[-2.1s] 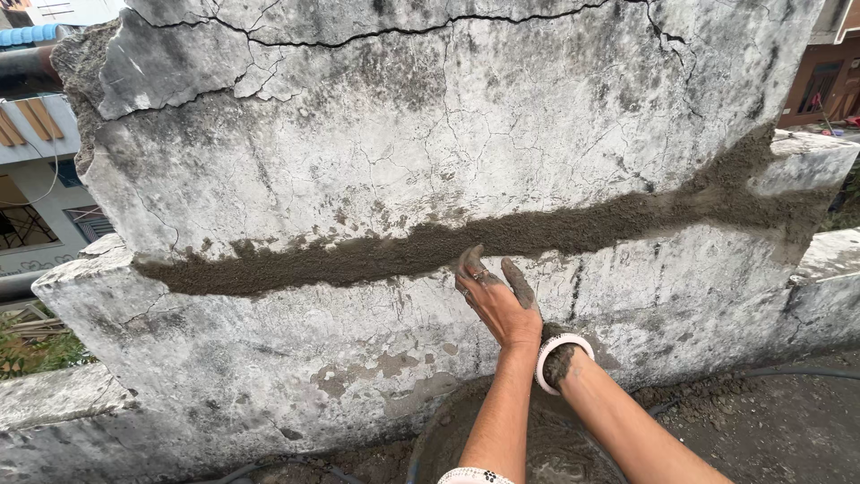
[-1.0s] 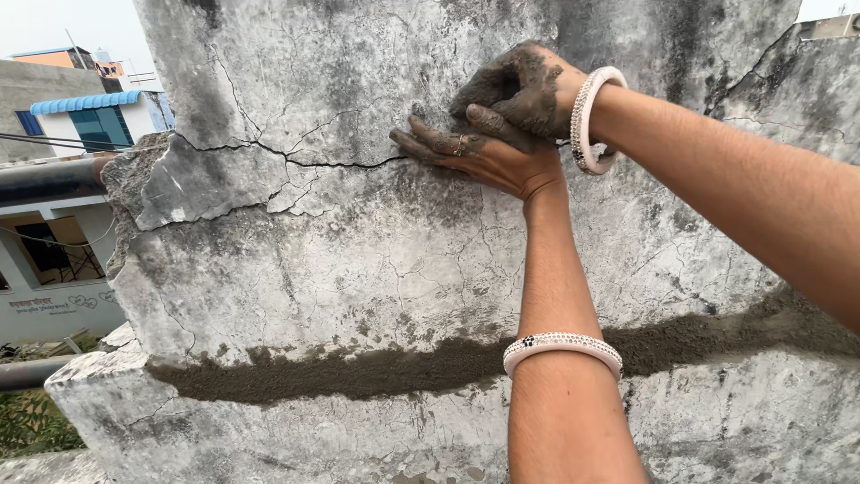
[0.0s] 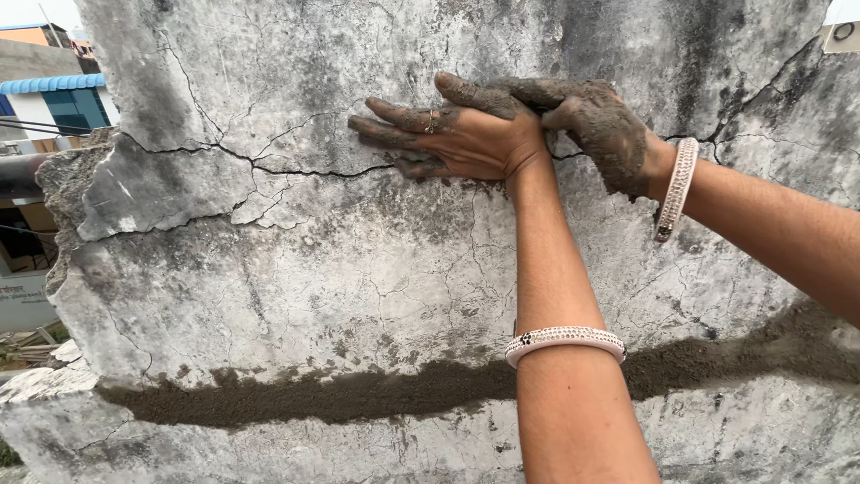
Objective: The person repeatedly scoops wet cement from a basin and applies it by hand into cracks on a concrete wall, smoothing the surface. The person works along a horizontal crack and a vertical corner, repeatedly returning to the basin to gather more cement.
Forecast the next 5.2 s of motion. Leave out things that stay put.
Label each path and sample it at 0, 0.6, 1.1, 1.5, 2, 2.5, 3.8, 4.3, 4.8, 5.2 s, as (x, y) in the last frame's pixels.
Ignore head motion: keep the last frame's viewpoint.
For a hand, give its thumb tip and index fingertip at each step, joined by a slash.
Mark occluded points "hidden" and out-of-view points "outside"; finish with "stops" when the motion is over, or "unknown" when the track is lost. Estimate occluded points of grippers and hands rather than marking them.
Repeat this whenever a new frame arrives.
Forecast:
clump of wet grey cement: hidden hidden hidden (458, 124) (472, 120) (476, 122) (468, 126) (481, 153) stops
left hand: (440, 81)/(370, 102) (461, 93)/(368, 103) (487, 133)/(381, 145) (466, 152)/(374, 165) (470, 145)/(379, 159) (460, 133)/(364, 155) (420, 176)/(356, 188) (421, 263)/(426, 230) (571, 358)/(567, 370) (603, 427)/(575, 447)
right hand: (567, 142)/(544, 106) (561, 153)/(516, 99) (586, 155)/(559, 113) (582, 148)/(563, 101) (594, 142)/(577, 95) (601, 154)/(581, 109) (588, 199)/(556, 167) (525, 268)/(515, 243) (609, 440)/(590, 408) outside

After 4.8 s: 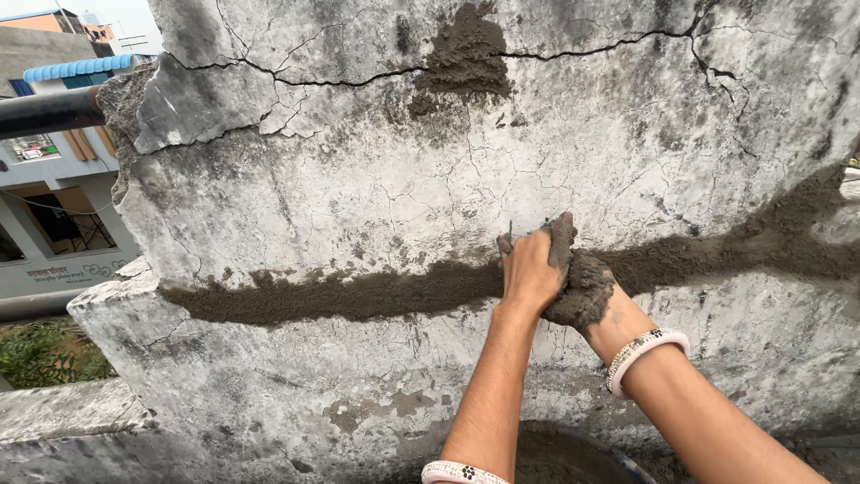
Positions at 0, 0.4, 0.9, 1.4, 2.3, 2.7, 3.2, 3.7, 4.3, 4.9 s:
left hand: (557, 242)/(555, 255) (581, 285)/(559, 306) (592, 243)/(600, 224) (627, 50)/(665, 12) (627, 37)/(639, 25) (635, 42)/(647, 33) (643, 17)/outside (637, 19)/outside (635, 18)/outside (630, 32)/outside
right hand: (590, 307)/(575, 285) (605, 369)/(583, 346) (638, 266)/(630, 272) outside/(746, 4) (667, 28)/outside outside outside outside outside (674, 48)/outside

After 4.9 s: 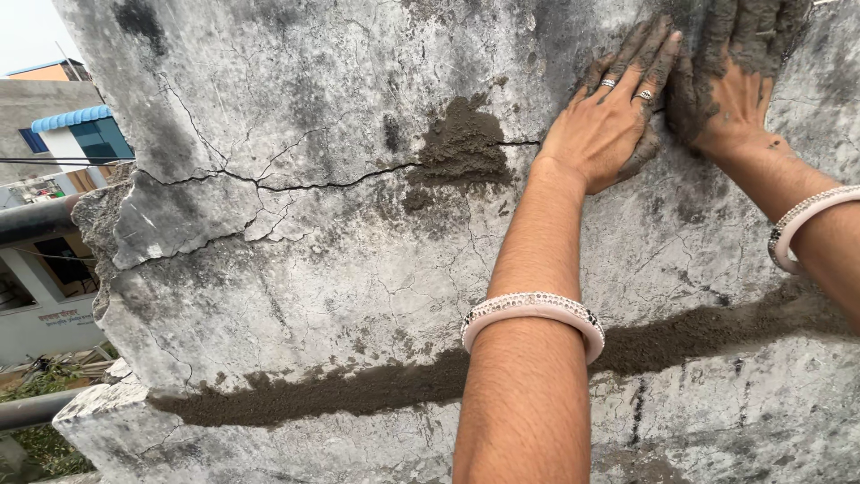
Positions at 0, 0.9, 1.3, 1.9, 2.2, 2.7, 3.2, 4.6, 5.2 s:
left hand: (624, 110)/(659, 66) (605, 224)/(664, 178) (580, 348)/(581, 343) outside outside outside outside outside outside
right hand: (671, 112)/(688, 54) (725, 184)/(713, 191) (666, 297)/(673, 330) (585, 481)/outside outside outside outside outside outside

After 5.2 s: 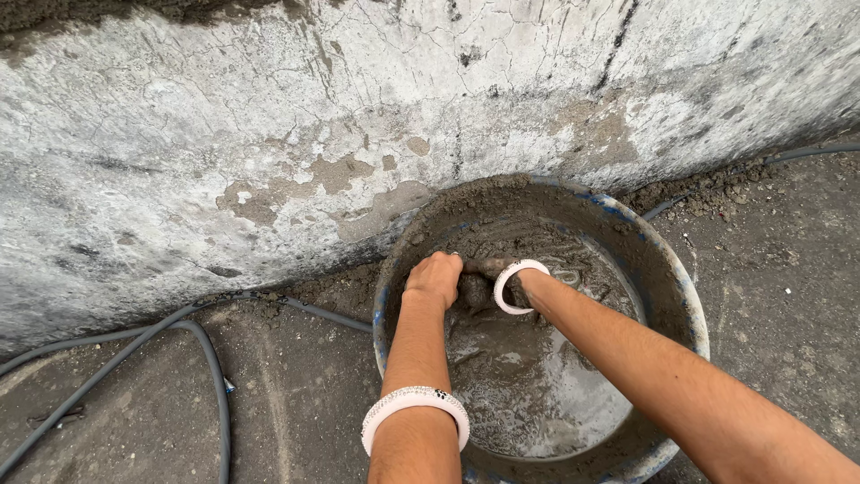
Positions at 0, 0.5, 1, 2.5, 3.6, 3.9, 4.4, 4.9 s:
clump of wet grey cement: (474, 289) (521, 268) (536, 262) (617, 119) hidden hidden hidden hidden
left hand: (442, 287)/(452, 275) (464, 283)/(474, 272) (482, 278)/(492, 266) (498, 134)/(516, 133) outside outside outside outside
right hand: (489, 300)/(495, 281) (520, 280)/(530, 261) (537, 263)/(550, 245) (632, 54)/(638, 76) outside outside outside outside

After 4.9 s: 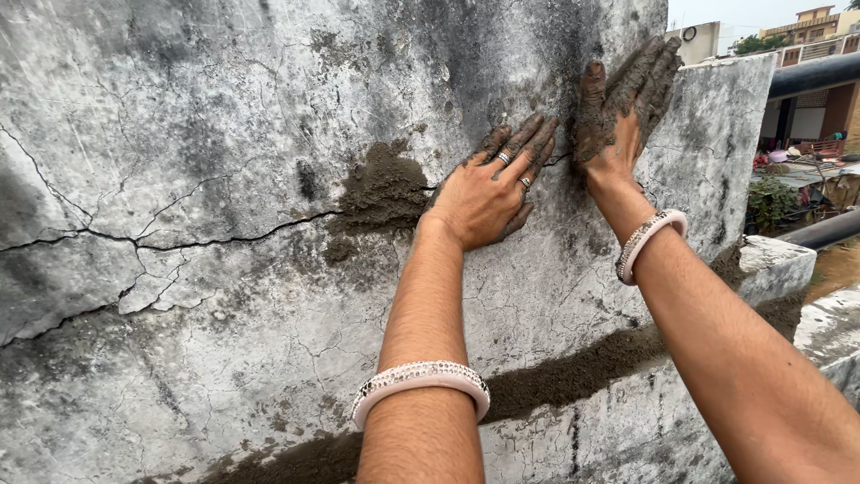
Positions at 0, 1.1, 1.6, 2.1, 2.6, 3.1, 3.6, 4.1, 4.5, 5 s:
clump of wet grey cement: (638, 83) (629, 86) (637, 94) (636, 90) (643, 89) (635, 81) (626, 90) (614, 112) (642, 88) (642, 88)
left hand: (528, 204)/(504, 189) (522, 198)/(508, 195) (521, 200)/(507, 195) (530, 202)/(509, 194) (531, 204)/(510, 190) (585, 199)/(569, 154) (596, 200)/(580, 151) (569, 188)/(550, 174) (581, 189)/(560, 165) (592, 223)/(597, 139)
right hand: (584, 119)/(589, 109) (575, 140)/(606, 100) (567, 170)/(594, 137) (568, 197)/(588, 170) (608, 154)/(603, 138) (614, 157)/(621, 139) (635, 112)/(660, 83) (625, 72)/(651, 49) (773, 54)/(736, 54) (716, 135)/(678, 152)

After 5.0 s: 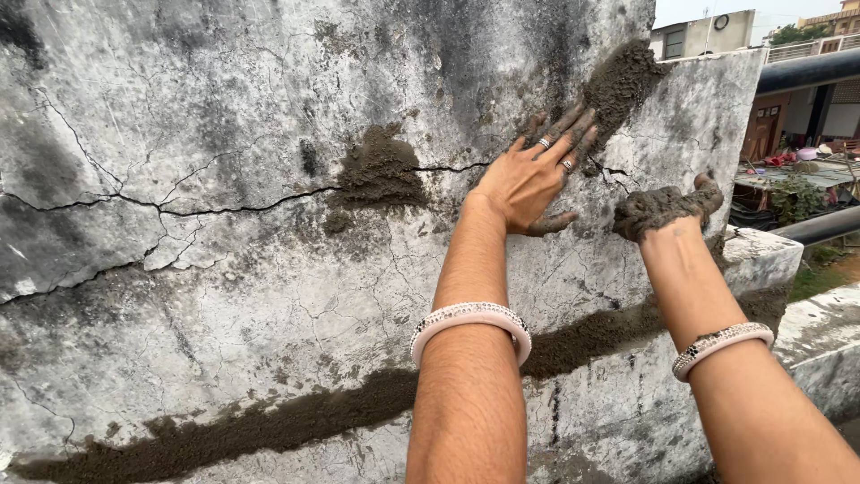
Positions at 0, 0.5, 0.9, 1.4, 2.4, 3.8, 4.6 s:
clump of wet grey cement: (619, 87) (619, 87) (619, 87) (619, 87) (660, 64) (657, 68) (661, 85)
left hand: (574, 215)/(582, 136) (586, 255)/(579, 196) (562, 198)/(574, 159) (576, 215)/(578, 163) (619, 169)/(641, 125) (615, 148)/(618, 127) (624, 103)/(652, 76)
right hand: (711, 135)/(675, 150) (716, 165)/(680, 182) (701, 192)/(669, 206) (697, 199)/(666, 215) (722, 17)/(689, 40) (726, 25)/(688, 39) (661, 131)/(663, 111)

